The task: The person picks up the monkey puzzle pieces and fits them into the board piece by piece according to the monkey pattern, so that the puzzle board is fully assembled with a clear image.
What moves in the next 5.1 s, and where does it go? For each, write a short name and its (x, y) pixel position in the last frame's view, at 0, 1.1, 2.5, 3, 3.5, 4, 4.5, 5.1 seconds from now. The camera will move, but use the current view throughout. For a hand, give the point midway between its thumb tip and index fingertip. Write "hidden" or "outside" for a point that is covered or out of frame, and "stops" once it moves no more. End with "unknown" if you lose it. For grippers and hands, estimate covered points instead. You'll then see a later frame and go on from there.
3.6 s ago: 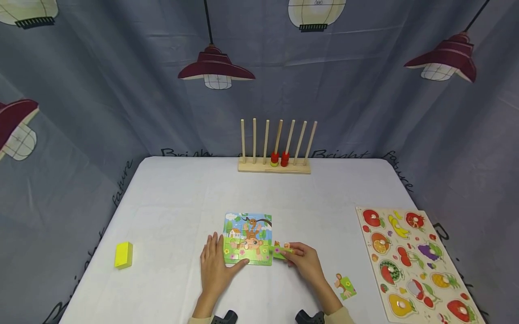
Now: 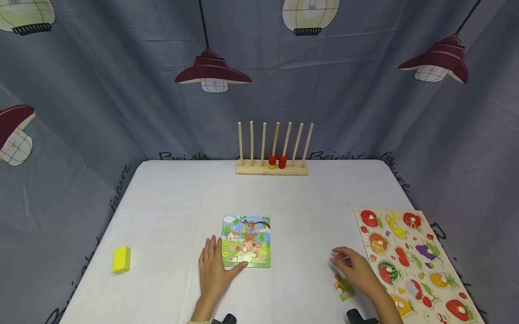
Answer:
green corner puzzle piece with yellow flower: (344, 288) (344, 287) (343, 289) (339, 292) (325, 277) (275, 254) (262, 250) (259, 252)
right hand: (336, 256) (348, 282) (345, 287) (345, 291) (334, 276) (284, 253) (269, 249) (268, 252)

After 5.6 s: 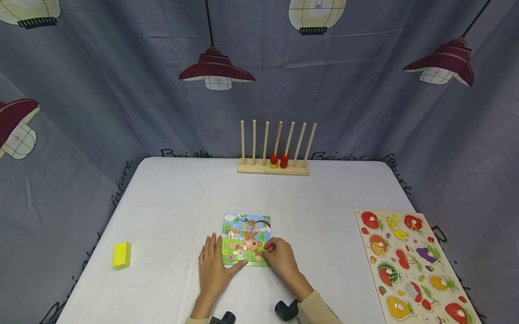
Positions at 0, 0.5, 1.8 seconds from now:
right hand: (267, 253) (265, 258) (262, 273)

